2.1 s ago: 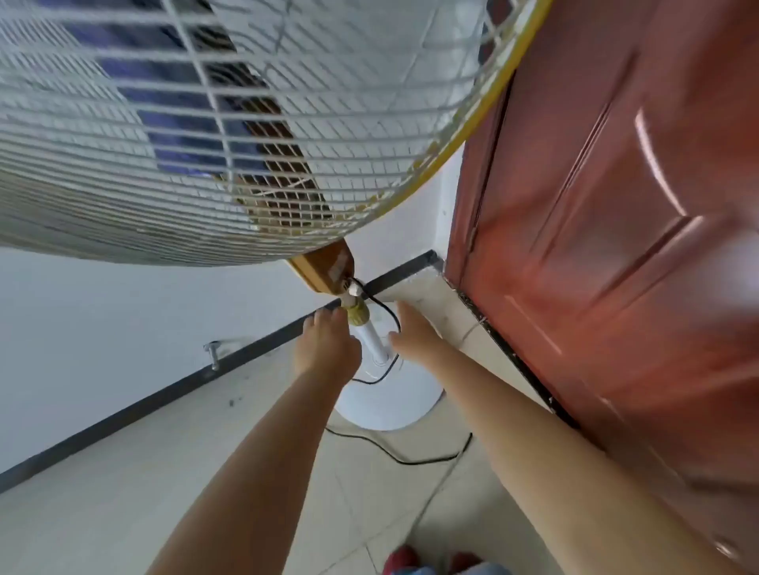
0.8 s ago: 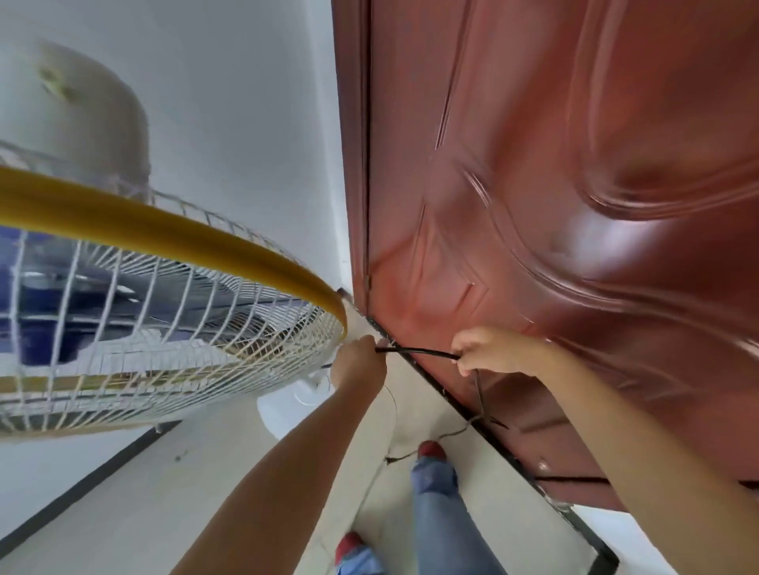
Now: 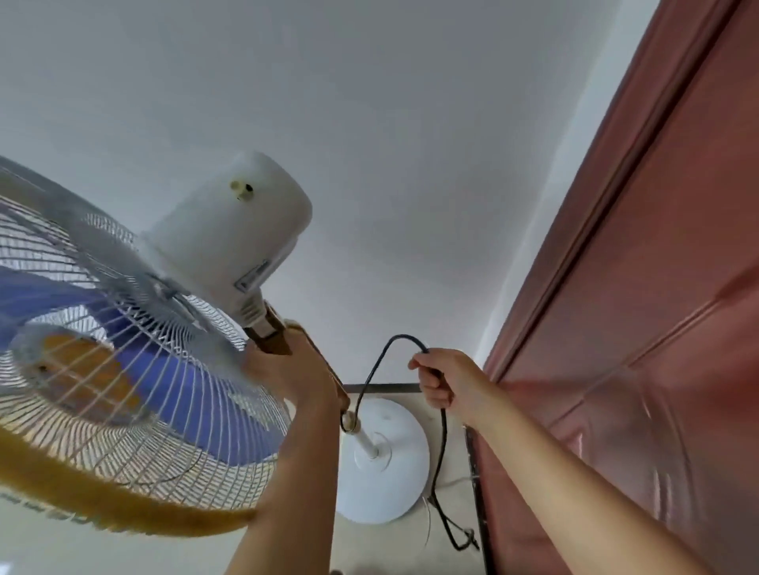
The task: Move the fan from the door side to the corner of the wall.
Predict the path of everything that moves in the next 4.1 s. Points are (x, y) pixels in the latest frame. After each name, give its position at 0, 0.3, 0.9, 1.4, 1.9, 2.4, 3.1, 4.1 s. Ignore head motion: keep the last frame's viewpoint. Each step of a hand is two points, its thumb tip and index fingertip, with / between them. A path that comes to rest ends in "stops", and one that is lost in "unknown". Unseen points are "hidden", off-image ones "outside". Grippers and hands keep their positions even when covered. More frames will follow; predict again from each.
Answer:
pedestal fan with blue blades and yellow rim: (231, 332) (229, 316) (260, 299) (250, 311) (46, 270) outside outside outside
black fan power cord: (442, 409) (372, 385) (327, 397) (318, 405) (160, 416) outside outside outside
left hand: (282, 330)/(252, 332) (260, 307)/(237, 317) (290, 319)/(272, 309) (288, 327)/(261, 318) outside outside outside outside
right hand: (416, 363)/(412, 371) (333, 346)/(327, 342) (303, 359)/(301, 322) (302, 372)/(285, 336) (107, 390)/(78, 341) outside outside outside

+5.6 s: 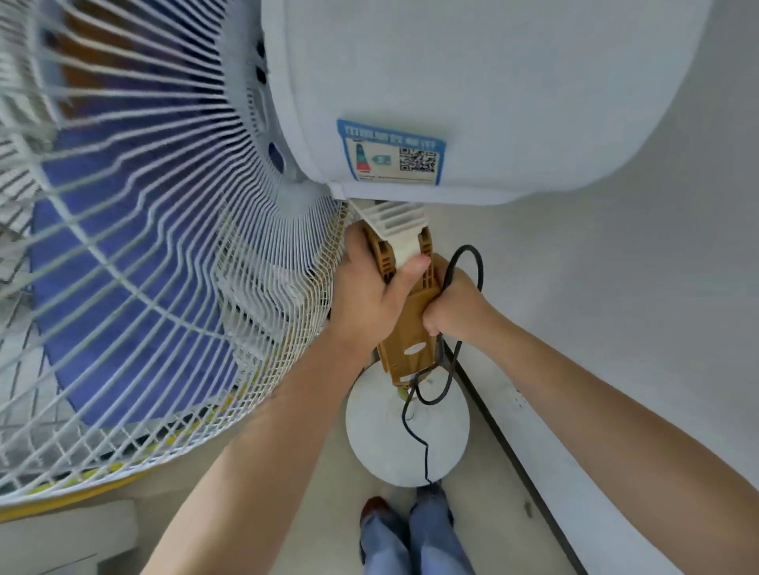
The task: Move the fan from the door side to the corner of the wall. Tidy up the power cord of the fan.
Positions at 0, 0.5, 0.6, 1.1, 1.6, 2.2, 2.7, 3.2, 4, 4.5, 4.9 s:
pedestal fan with blue blades and yellow rim: (350, 207) (370, 185) (370, 176) (368, 221) (356, 220) (356, 204) (361, 205) (356, 201) (355, 214) (355, 214) (345, 192)
black fan power cord: (439, 385) (660, 357) (582, 341) (460, 363) (444, 369) (434, 348) (428, 343) (459, 365) (381, 493) stops
left hand: (425, 247)/(368, 212) (423, 226)/(369, 197) (423, 227)/(373, 199) (419, 258)/(375, 234) (412, 264)/(402, 230) (407, 253)/(414, 228) (415, 251)/(426, 222) (397, 275)/(395, 234) (119, 402)/(149, 359) outside outside
right hand: (423, 315)/(411, 288) (559, 337)/(562, 352) (495, 318)/(479, 313) (453, 315)/(422, 286) (418, 306)/(400, 295) (418, 287)/(405, 271) (425, 284)/(411, 261) (452, 343)/(450, 350) (366, 487)/(357, 526) outside outside

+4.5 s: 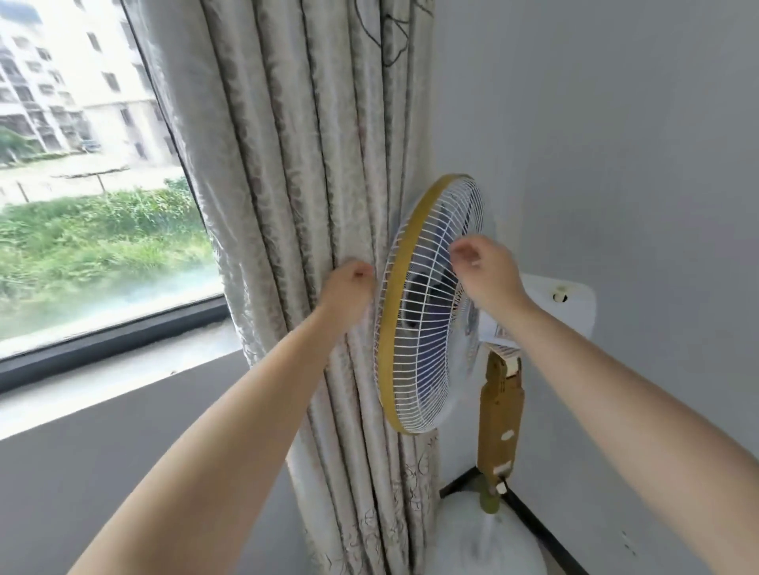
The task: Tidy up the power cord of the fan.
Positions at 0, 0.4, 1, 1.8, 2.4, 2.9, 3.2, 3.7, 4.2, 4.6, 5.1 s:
pedestal fan with blue blades and yellow rim: (474, 350) (470, 334) (508, 362) (489, 381) (504, 375) (508, 382) (509, 403) (501, 410) (551, 411) (631, 386) (582, 385)
left hand: (367, 277)/(379, 277) (367, 257)/(376, 236) (382, 215)/(399, 207) (461, 212)/(457, 244) (453, 271)/(465, 262) (478, 230)/(465, 265) (466, 250)/(459, 274) (548, 294)/(544, 260) (600, 263)/(571, 289) (548, 272)/(550, 289) (520, 297)/(527, 303)
right hand: (451, 253)/(439, 251) (396, 195)/(411, 218) (450, 289)/(457, 228) (452, 264)/(496, 248) (595, 230)/(609, 233) (575, 257)/(602, 265) (597, 284)/(580, 290) (666, 358)/(655, 318) (699, 346)/(661, 345) (632, 331)/(620, 336) (531, 382)/(506, 378)

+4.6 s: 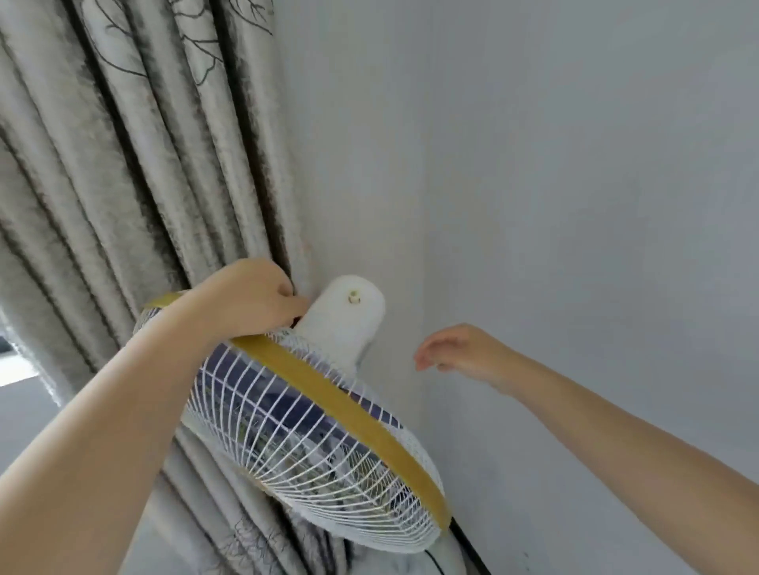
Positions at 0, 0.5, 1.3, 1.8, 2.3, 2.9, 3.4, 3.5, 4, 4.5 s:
pedestal fan with blue blades and yellow rim: (326, 421) (344, 412) (358, 407) (345, 438) (338, 453) (309, 411) stops
black fan power cord: (435, 563) (435, 563) (435, 563) (435, 563) outside outside (701, 560) (714, 549) (666, 425) (526, 270)
left hand: (303, 296)/(267, 316) (293, 320)/(267, 329) (414, 471)/(402, 410) unknown
right hand: (419, 358)/(408, 363) (368, 403)/(353, 398) (450, 449)/(441, 444) (473, 525)/(466, 531) (410, 547)/(404, 533) outside (603, 496)/(598, 516) (637, 503)/(639, 536) (653, 432)/(698, 450) (522, 269)/(534, 279)

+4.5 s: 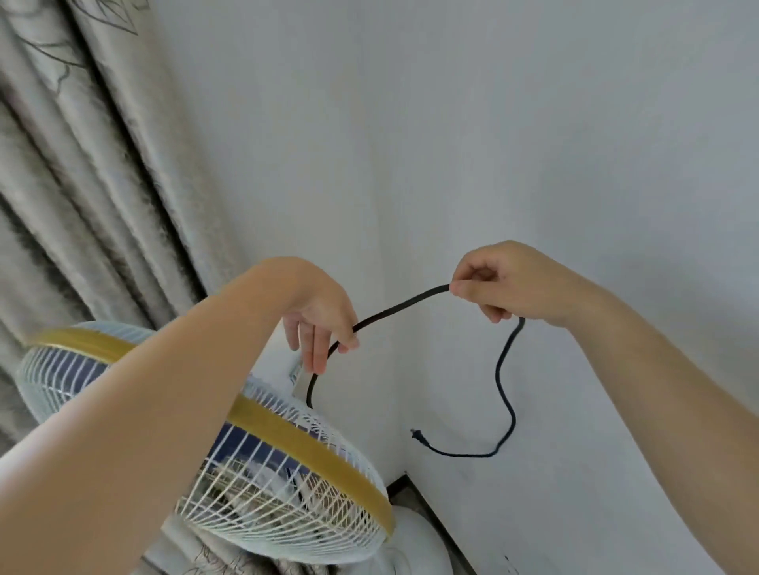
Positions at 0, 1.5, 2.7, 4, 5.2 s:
black fan power cord: (439, 290) (276, 299) (263, 334) (251, 326) (263, 332)
left hand: (347, 346)/(337, 355) (233, 310)/(234, 320) (259, 341)/(243, 341) (263, 318)/(237, 335) (257, 313)/(238, 319)
right hand: (445, 285)/(455, 298) (295, 319)/(299, 312) (348, 348)/(354, 339) (256, 292)/(255, 303) (296, 329)/(296, 341)

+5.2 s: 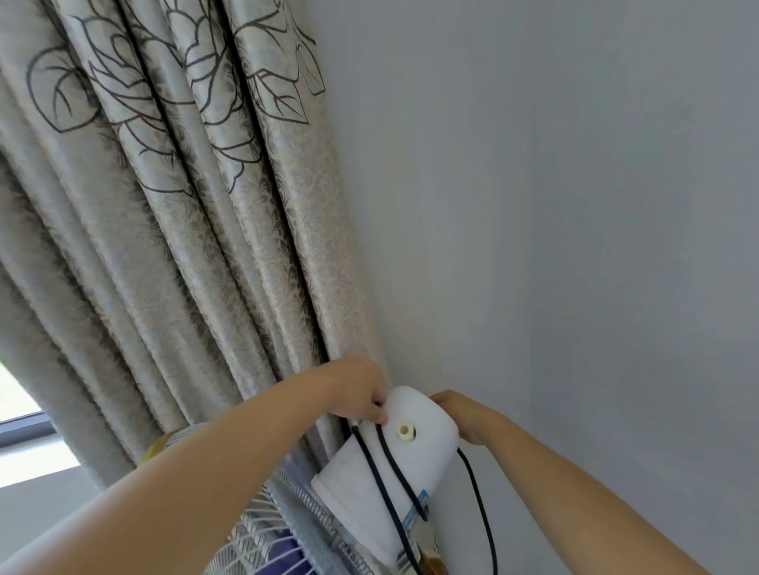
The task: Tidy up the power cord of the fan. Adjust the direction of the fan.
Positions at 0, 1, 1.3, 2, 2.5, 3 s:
pedestal fan with blue blades and yellow rim: (344, 522) (344, 522) outside outside outside outside
black fan power cord: (403, 480) outside hidden hidden hidden hidden
left hand: (389, 415)/(367, 419) (383, 434)/(372, 389) (292, 441)/(298, 445) (184, 572)/(224, 414) outside/(251, 415) outside/(271, 456)
right hand: (426, 424)/(424, 438) outside/(483, 533) outside outside outside/(469, 518) (588, 472)/(566, 454)

